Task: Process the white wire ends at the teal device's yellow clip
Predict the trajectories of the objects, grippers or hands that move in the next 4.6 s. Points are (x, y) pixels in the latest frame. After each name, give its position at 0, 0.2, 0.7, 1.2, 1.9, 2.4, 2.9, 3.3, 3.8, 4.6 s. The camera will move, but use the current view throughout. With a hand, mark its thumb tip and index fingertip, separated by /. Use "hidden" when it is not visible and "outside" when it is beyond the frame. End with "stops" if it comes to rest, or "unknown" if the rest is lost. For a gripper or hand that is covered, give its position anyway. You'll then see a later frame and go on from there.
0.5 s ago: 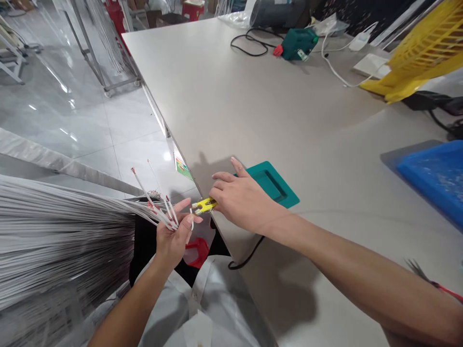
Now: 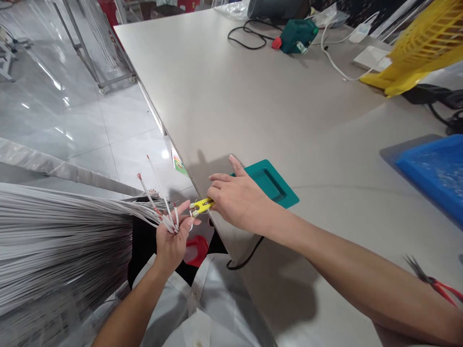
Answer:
bunch of white wires: (165, 216) (166, 217) (166, 219) (144, 227) (151, 229) (166, 232) (149, 231) (152, 229) (148, 233) (145, 237)
left hand: (192, 218)/(188, 202) (194, 219)/(191, 204) (192, 219)/(189, 208) (174, 229)/(175, 228) (180, 233)/(183, 230) (191, 239)/(194, 241) unknown
right hand: (212, 199)/(216, 202) (211, 203)/(214, 199) (204, 214)/(204, 190) (189, 232)/(180, 222) (188, 225)/(181, 224) (184, 226)/(182, 235) (186, 227)/(183, 236) (187, 224)/(183, 225) (187, 224)/(182, 231) (182, 243)/(181, 247)

